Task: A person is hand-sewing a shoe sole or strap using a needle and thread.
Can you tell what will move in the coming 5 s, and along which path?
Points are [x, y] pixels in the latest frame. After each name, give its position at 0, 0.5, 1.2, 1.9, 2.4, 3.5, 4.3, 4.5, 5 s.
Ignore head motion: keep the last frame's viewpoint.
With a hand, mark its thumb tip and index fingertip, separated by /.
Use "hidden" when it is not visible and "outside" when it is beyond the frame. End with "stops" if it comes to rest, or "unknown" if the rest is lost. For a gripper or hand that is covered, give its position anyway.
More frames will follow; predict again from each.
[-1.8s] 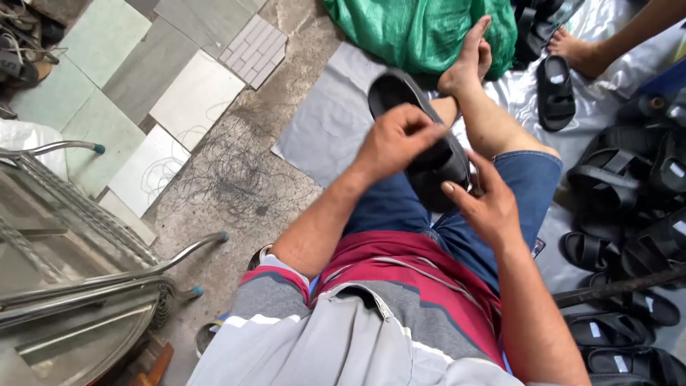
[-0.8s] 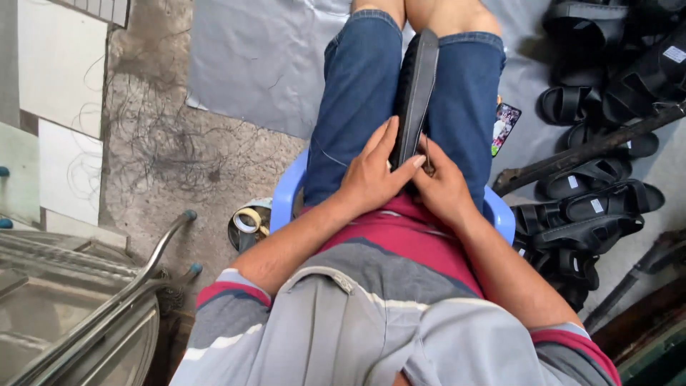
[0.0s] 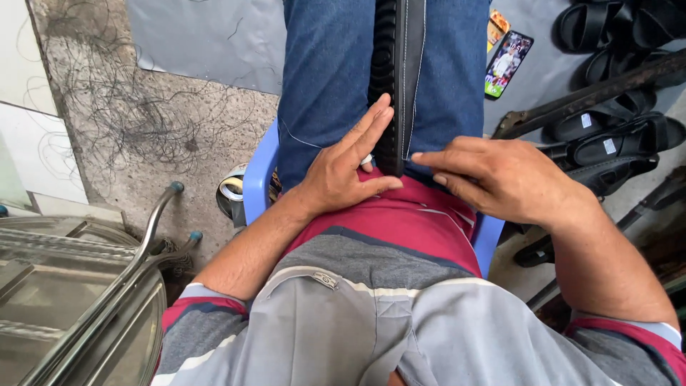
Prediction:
black sandal: [398, 77] [393, 96] [389, 96] [389, 99] [391, 96] [396, 97] [393, 81] stops
sewing awl with dark handle: [428, 134] [399, 163] [395, 159] [395, 160] hidden [417, 164] [399, 175] [403, 172] [446, 202]
long dark sewing thread: [300, 138] [300, 138] [300, 138] [300, 138] [300, 138] hidden [369, 157] [375, 158] [386, 145]
left hand: [401, 186]/[387, 111] [385, 175]/[383, 111] [383, 178]/[381, 113] [383, 178]/[379, 115] [396, 178]/[390, 113] [401, 177]/[393, 110] [378, 189]/[390, 128] [384, 192]/[395, 127] [380, 169]/[389, 156]
right hand: [440, 178]/[412, 160] [430, 177]/[406, 163] [430, 170]/[399, 154] [429, 172]/[397, 156] [433, 170]/[407, 151] [416, 160]/[411, 161] [386, 219]/[391, 149] [401, 188]/[393, 140] [455, 144]/[449, 144]

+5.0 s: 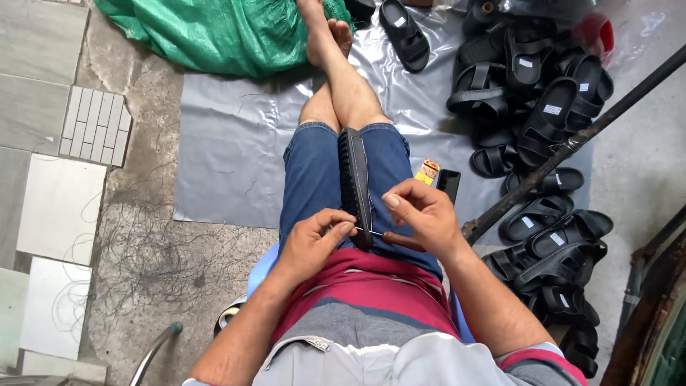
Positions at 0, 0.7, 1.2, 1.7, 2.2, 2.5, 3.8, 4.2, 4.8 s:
sewing awl with dark handle: [397, 239] [371, 237] [373, 233] [370, 229] [466, 212] [446, 212] hidden hidden hidden
long dark sewing thread: [358, 227] [355, 230] [353, 231] [359, 233] [364, 234] [340, 232] [243, 193] [258, 188] [291, 205]
left hand: [349, 226]/[354, 218] [327, 223]/[334, 215] [348, 241]/[346, 218] [340, 235]/[368, 209] [264, 209]/[277, 187] [65, 236]/[65, 244] [158, 232]/[160, 228] [142, 235]/[144, 219] [98, 223]/[90, 219]
right hand: [389, 198]/[387, 201] [364, 244]/[359, 224] [377, 246]/[363, 218] [402, 248]/[375, 228] [454, 220]/[459, 213] [429, 211]/[429, 209] unknown

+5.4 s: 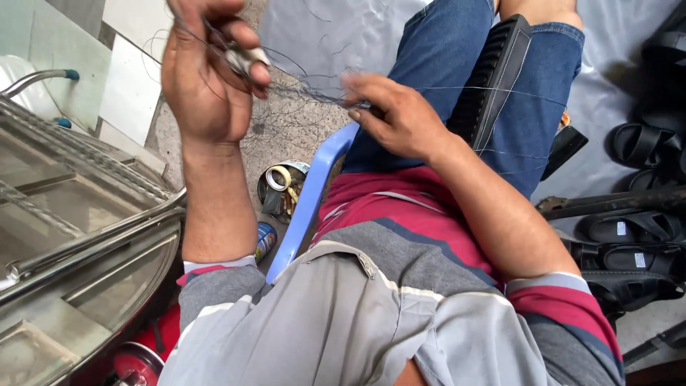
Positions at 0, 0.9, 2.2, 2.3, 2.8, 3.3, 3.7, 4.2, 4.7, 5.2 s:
sewing awl with dark handle: [371, 109] [570, 100] hidden hidden [486, 101] [460, 111] [468, 112] [471, 106] stops
long dark sewing thread: [316, 94] [482, 88] [288, 38] [274, 33] [400, 84] [421, 101] [425, 104] [419, 102] [428, 104] [428, 111]
left hand: [180, 8]/[239, 6] [454, 95]/[463, 79] [235, 39]/[241, 37] [236, 39]/[246, 39] [357, 64]/[365, 64] [422, 124]/[419, 52] [418, 119]/[428, 63] [413, 107]/[418, 66] [412, 107]/[419, 77] [422, 121]/[433, 99]
right hand: [353, 114]/[345, 104] [519, 89]/[509, 87] outside outside/[672, 36] [442, 98]/[464, 39] [425, 112]/[433, 114] [435, 108]/[438, 113] [430, 104]/[443, 90] [439, 111]/[447, 86] [436, 116]/[444, 96]

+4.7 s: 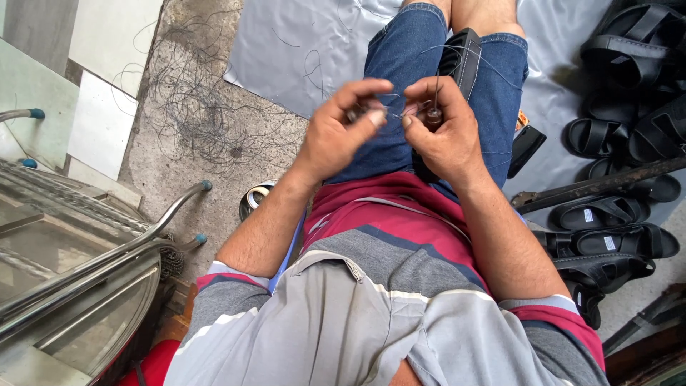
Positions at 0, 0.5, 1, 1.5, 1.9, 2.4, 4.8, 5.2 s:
sewing awl with dark handle: [434, 109] [437, 111] [452, 98] [437, 114] [433, 113] [429, 115] hidden [344, 22]
long dark sewing thread: [394, 109] [395, 115] [409, 105] [394, 103] [392, 106] [391, 112] [361, 75] [453, 165]
left hand: [380, 112]/[383, 85] [390, 124]/[398, 103] [388, 127]/[398, 112] [385, 113]/[389, 106] [386, 118]/[392, 115] [382, 115]/[382, 115] outside/[11, 81] unknown
right hand: [406, 116]/[410, 92] [403, 119]/[408, 101] [417, 102]/[428, 90] [404, 114]/[413, 104] [401, 113]/[410, 97] [399, 117]/[403, 91] unknown

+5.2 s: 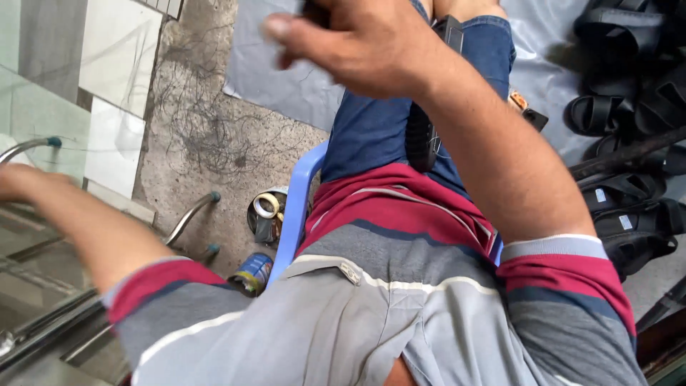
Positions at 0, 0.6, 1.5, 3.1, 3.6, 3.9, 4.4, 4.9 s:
black sandal: [429, 113] [429, 113] [429, 113] [442, 87] [441, 90] [440, 91] [441, 107] [440, 111]
sewing awl with dark handle: [315, 13] [461, 75] [497, 161] hidden hidden hidden hidden [449, 158]
long dark sewing thread: [437, 145] [407, 72] [436, 169] hidden hidden hidden [484, 128] [492, 120]
right hand: [282, 38]/[298, 54] [441, 77]/[437, 64] [470, 160]/[470, 143] unknown

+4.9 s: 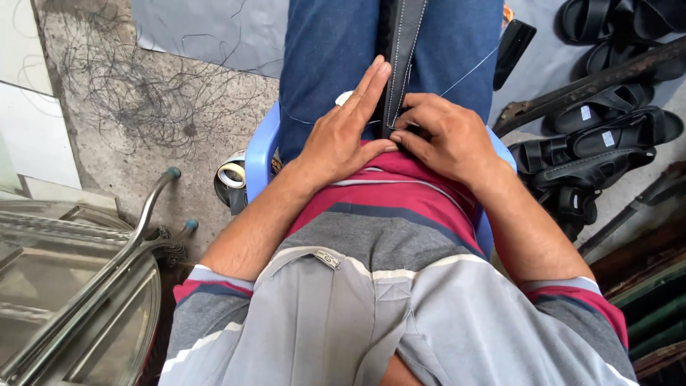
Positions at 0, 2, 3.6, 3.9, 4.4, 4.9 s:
black sandal: [401, 56] [402, 40] [404, 30] [402, 54] [403, 57] [403, 60]
sewing awl with dark handle: [414, 131] hidden hidden hidden [415, 138] [406, 118]
long dark sewing thread: [463, 77] [450, 113] hidden [450, 82] [472, 82] [474, 79]
left hand: [392, 149]/[386, 68] [399, 140]/[396, 79] [402, 141]/[400, 76] [401, 141]/[396, 78] stops
right hand: [395, 134]/[398, 126] [613, 59]/[604, 29] unknown

